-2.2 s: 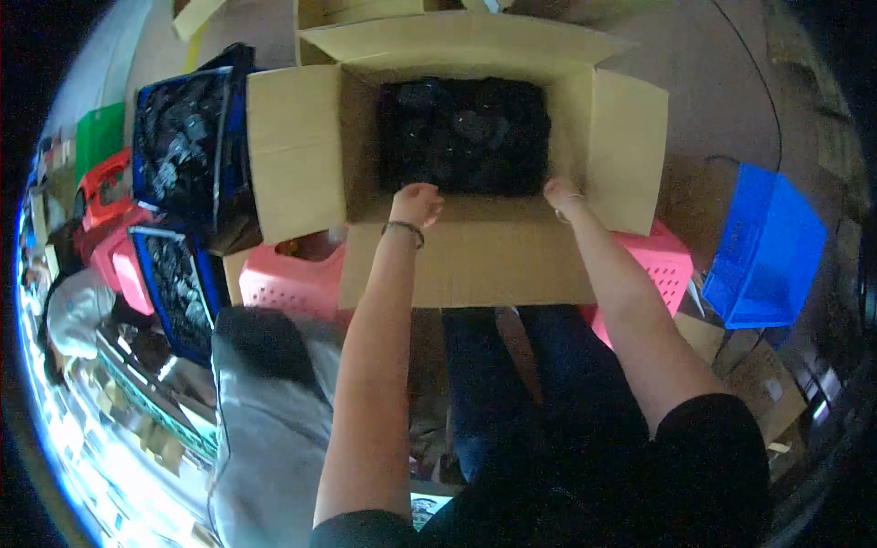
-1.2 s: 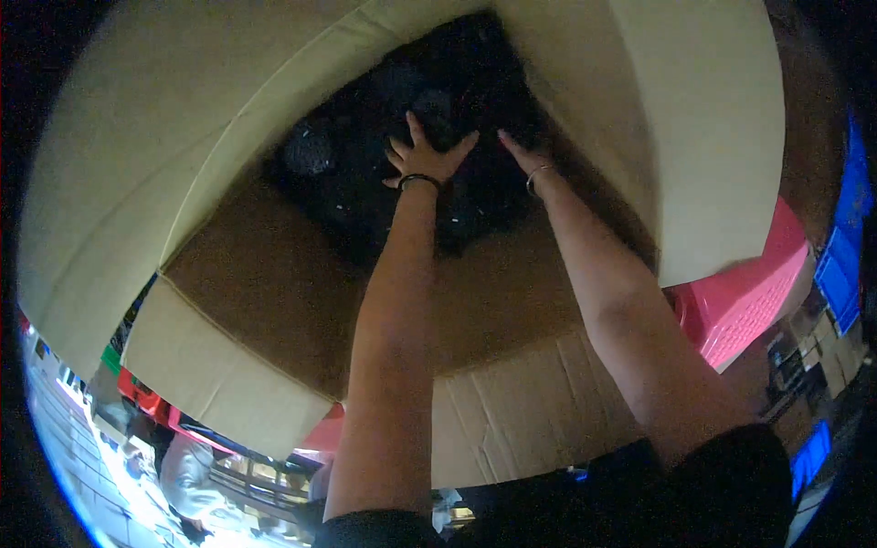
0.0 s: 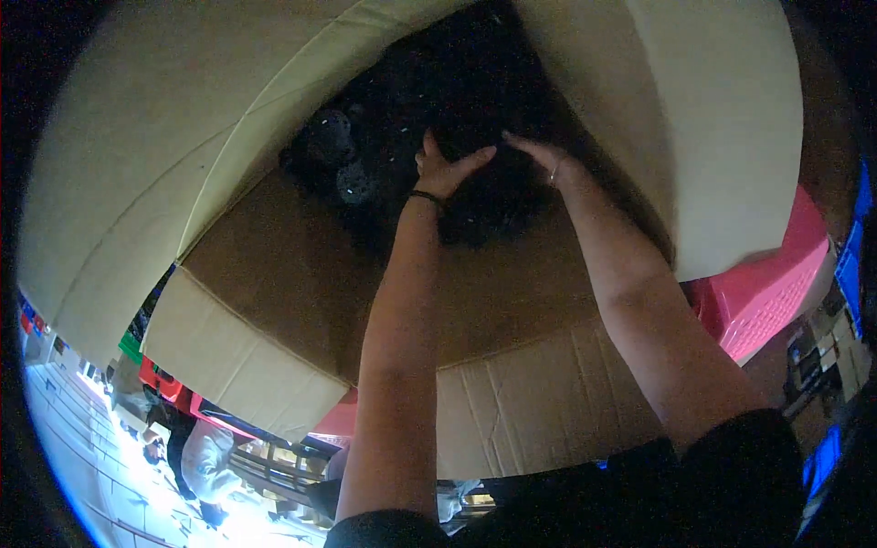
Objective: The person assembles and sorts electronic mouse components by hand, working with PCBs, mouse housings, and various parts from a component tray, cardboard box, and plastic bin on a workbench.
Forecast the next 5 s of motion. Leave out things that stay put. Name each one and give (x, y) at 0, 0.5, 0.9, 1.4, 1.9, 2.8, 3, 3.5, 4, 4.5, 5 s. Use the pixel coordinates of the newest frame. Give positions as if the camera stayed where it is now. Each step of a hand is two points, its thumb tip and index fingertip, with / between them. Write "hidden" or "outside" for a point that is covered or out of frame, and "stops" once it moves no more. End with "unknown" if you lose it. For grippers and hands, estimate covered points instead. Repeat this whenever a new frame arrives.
bunch of black mouse base plates: (486, 144) (468, 155) (457, 283) (420, 433) outside outside outside (616, 540) (619, 535) stops
left hand: (498, 157)/(424, 133) (495, 175)/(424, 141) (596, 229)/(452, 124) (721, 352)/(437, 142) outside outside outside (601, 527)/(604, 505) (613, 508)/(610, 496) (627, 503)/(619, 494) (626, 497)/(627, 480)
right hand: (504, 135)/(518, 134) (494, 142)/(493, 142) unknown

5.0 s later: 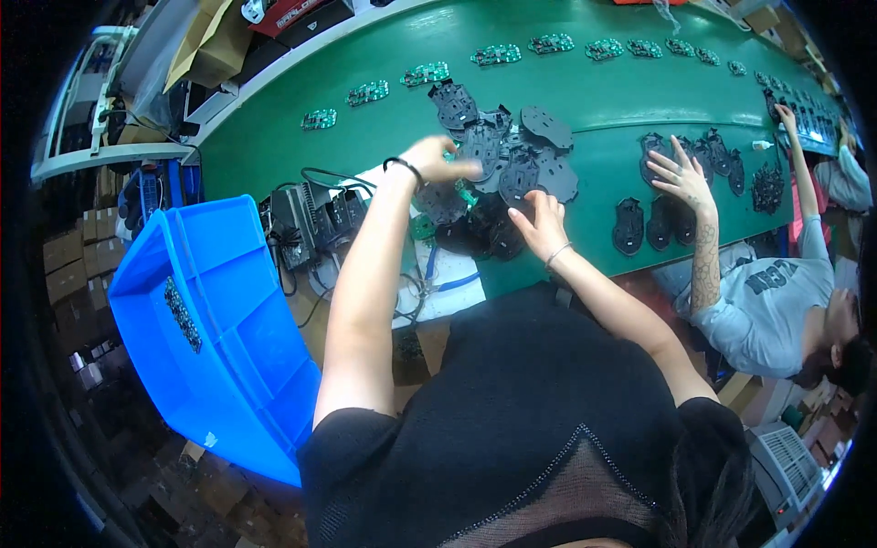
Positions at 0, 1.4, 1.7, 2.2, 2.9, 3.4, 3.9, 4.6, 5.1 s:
black mouse base plate: hidden (461, 167) (492, 206) (495, 214) (515, 214) (515, 214) (520, 217) (517, 210) (520, 209)
left hand: (471, 171)/(448, 147) (449, 171)/(447, 150) (479, 209)/(483, 185) (484, 217)/(490, 199) (509, 225)/(513, 201) (510, 231)/(510, 200) (522, 242)/(519, 205) (533, 251)/(520, 209) (531, 250)/(518, 208)
right hand: (512, 213)/(529, 198) (568, 250)/(569, 245) (567, 248)/(569, 244) (570, 237)/(572, 236) (560, 234)/(558, 226) (551, 238)/(548, 236) (540, 240)/(544, 239) (540, 234)/(553, 222) (536, 234)/(544, 199)

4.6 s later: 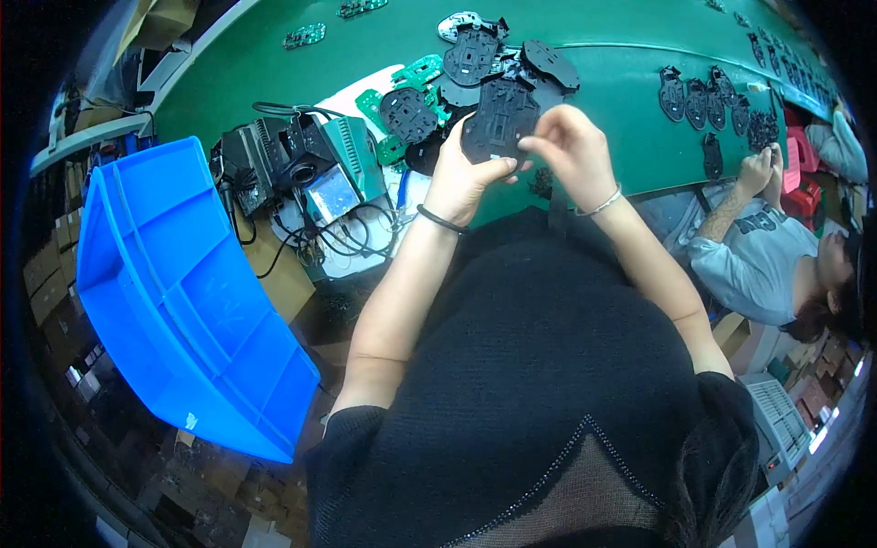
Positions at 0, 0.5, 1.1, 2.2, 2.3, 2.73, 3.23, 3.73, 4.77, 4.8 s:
black mouse base plate: (499, 122) (501, 120) (538, 110) (610, 75) stops
black mouse base plate: hidden hidden hidden (437, 79) (451, 74) (430, 29) (449, 85) (503, 113) stops
left hand: (519, 162)/(502, 118) (518, 161)/(500, 117) (549, 139)/(533, 101) (448, 44)/(438, 50) (441, 40)/(440, 48) (405, 26)/(404, 24) (406, 78)/(424, 69) (506, 143)/(481, 91) (518, 152)/(488, 96) (519, 153)/(488, 96)
right hand: (526, 145)/(540, 132) (522, 145)/(529, 109) (561, 108)/(564, 92) (554, 88)/(558, 68) (560, 120)/(561, 108) (547, 168)/(548, 166) (554, 150)/(550, 144) (536, 143)/(538, 140) (520, 141)/(534, 121) (519, 140)/(537, 112)

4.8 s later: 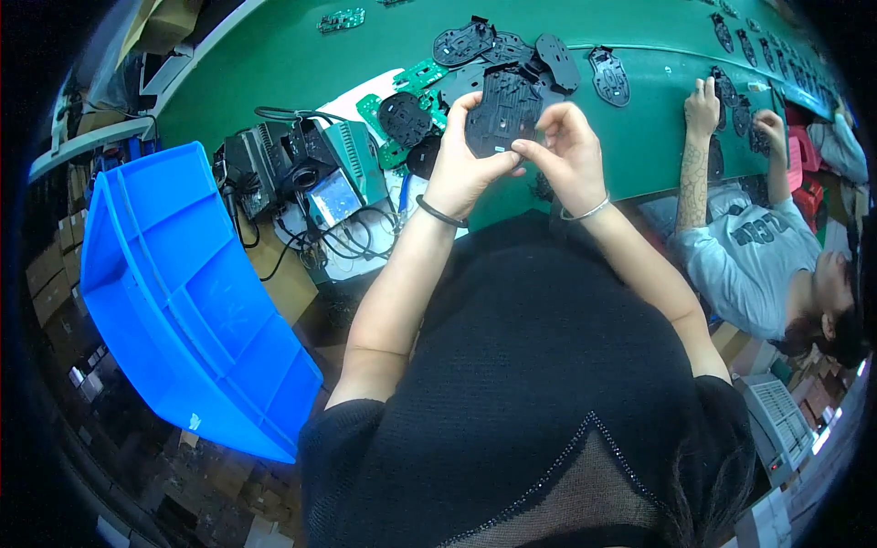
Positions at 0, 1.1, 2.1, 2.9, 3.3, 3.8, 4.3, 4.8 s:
black mouse base plate: (503, 111) (510, 114) (609, 75) stops
black mouse base plate: hidden hidden (469, 30) (484, 111) (511, 119) (518, 124) stops
left hand: (519, 156)/(488, 100) (521, 154)/(495, 103) (464, 34)/(443, 26) (457, 111)/(464, 93) (506, 149)/(499, 103) (520, 154)/(509, 106) (523, 156)/(508, 105) (527, 159)/(507, 108)
right hand: (519, 143)/(537, 115) (538, 119)/(542, 101) (569, 140)/(570, 136) (546, 173)/(546, 168) (551, 135)/(546, 131) (533, 139)/(534, 135) (534, 141)/(536, 138) (530, 144)/(542, 107)

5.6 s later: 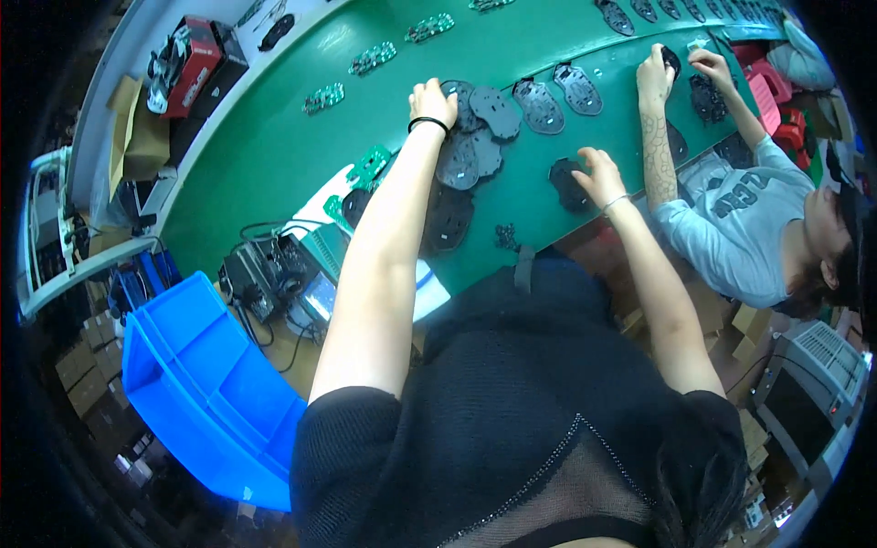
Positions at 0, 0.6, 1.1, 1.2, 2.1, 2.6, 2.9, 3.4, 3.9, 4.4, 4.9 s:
black mouse base plate: (460, 105) (426, 111) (371, 188) (381, 195) (434, 193) (439, 199) (437, 199) (434, 198) (445, 198) (473, 192) (612, 158)
black mouse base plate: (459, 160) (459, 160) (459, 160) (459, 160) hidden hidden hidden hidden hidden hidden (460, 180)
black mouse base plate: (496, 112) (487, 102) (462, 156) stops
left hand: (453, 96)/(435, 82) (420, 109)/(404, 102) (366, 199)/(358, 183) (377, 206)/(369, 190) (437, 215)/(437, 192) (456, 227)/(447, 187) (455, 227)/(444, 187) (457, 226)/(441, 188) (462, 230)/(444, 187) (485, 219)/(471, 185) (458, 183)/(441, 160)
right hand: (576, 172)/(581, 154) (518, 118)/(510, 100) (488, 179)/(488, 171) (507, 203)/(507, 198) (486, 198)/(483, 193) (472, 210)/(468, 206) (471, 211)/(466, 205) (471, 207)/(483, 161) (467, 211)/(480, 156) (490, 179)/(499, 157) (618, 145)/(615, 125)

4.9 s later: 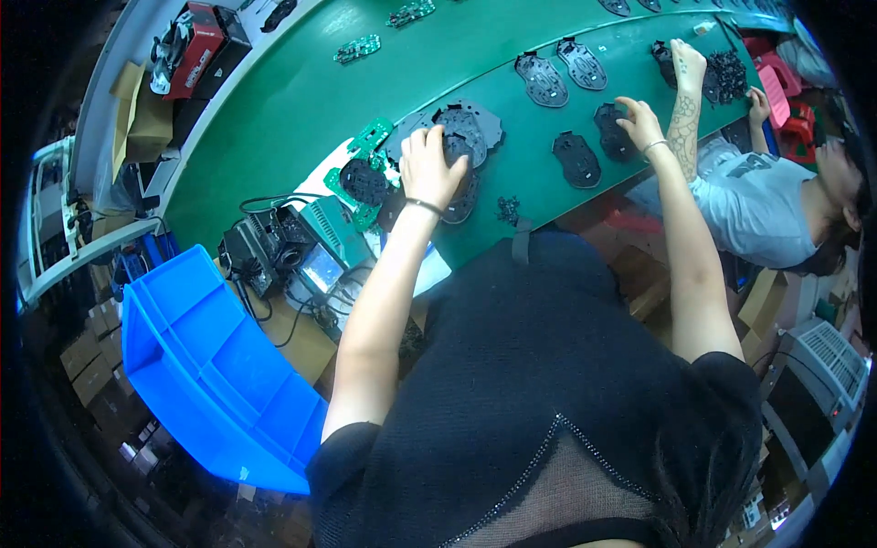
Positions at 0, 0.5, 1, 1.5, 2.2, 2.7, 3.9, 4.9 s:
black mouse base plate: (456, 151) (435, 176) (456, 255) (448, 175) (447, 179) (444, 171) (460, 165) hidden
black mouse base plate: (460, 201) (460, 201) (460, 201) hidden hidden hidden hidden (492, 127)
left hand: (455, 155)/(438, 132) (428, 161)/(418, 140) (442, 252)/(453, 227) (454, 207)/(438, 155) (459, 211)/(445, 159) (461, 211)/(450, 164) (480, 201)/(471, 160) (501, 155)/(490, 129)
right hand: (620, 119)/(617, 100) (516, 197)/(516, 191) (511, 157)/(509, 152) (485, 178)/(479, 175) (476, 200)/(473, 196) (467, 194)/(467, 145) (483, 159)/(480, 140) (515, 137)/(504, 94)

